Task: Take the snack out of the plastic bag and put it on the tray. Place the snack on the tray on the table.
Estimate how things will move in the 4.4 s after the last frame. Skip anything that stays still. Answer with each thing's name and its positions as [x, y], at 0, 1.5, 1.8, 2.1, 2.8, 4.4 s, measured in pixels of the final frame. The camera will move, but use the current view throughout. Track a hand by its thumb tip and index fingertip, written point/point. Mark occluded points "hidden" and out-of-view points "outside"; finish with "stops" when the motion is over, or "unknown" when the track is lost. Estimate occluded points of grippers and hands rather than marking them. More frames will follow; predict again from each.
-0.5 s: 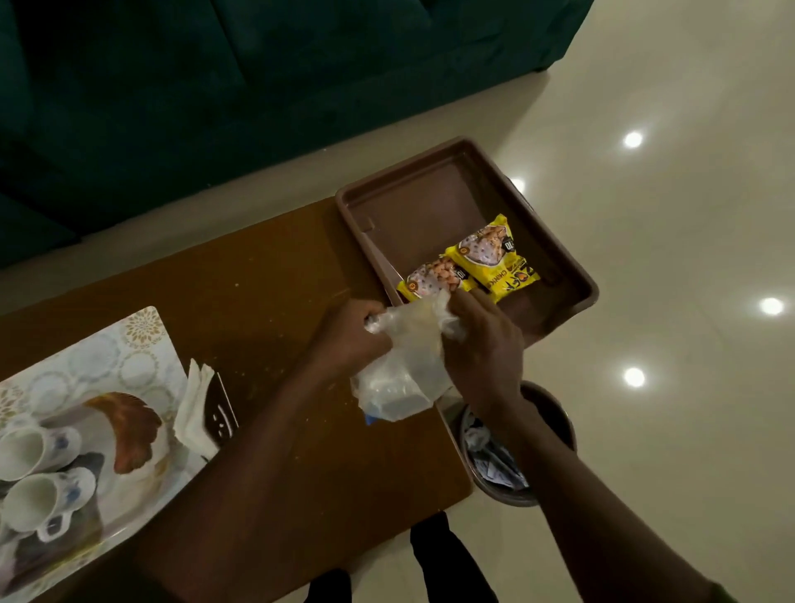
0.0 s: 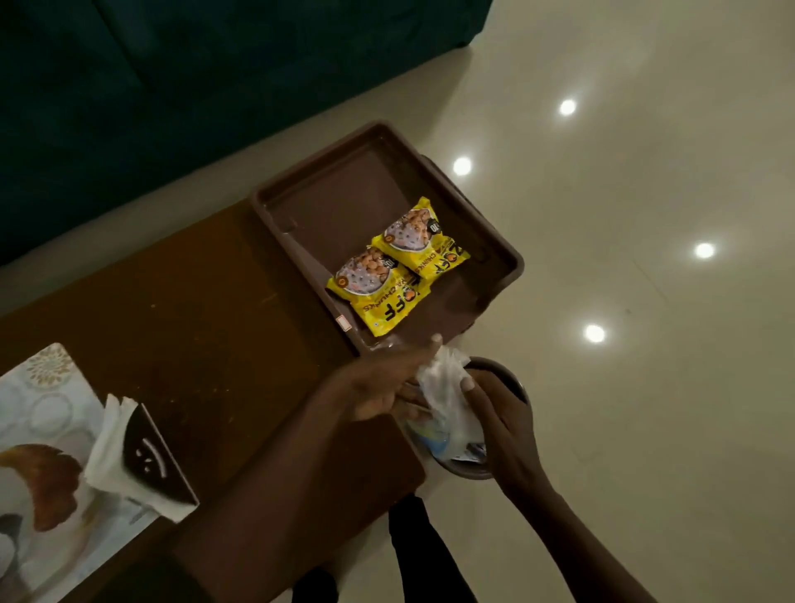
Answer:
clear plastic bag: [447, 400] [464, 406] [464, 406] [464, 406] [464, 406] hidden
yellow snack packet: [378, 290] [378, 290] [378, 282] [387, 278] [324, 272] outside
yellow snack packet: [420, 241] [420, 241] [413, 234] [415, 237] [398, 222] [18, 540]
left hand: [444, 340]/[453, 372] [391, 293]/[390, 280] [385, 271]/[352, 274] [378, 262]/[330, 276] [313, 273]/[281, 256] outside
right hand: [459, 388]/[449, 386] [472, 283]/[466, 272] [428, 238]/[443, 226] [407, 242]/[441, 227] [390, 240]/[397, 209] [16, 513]/outside

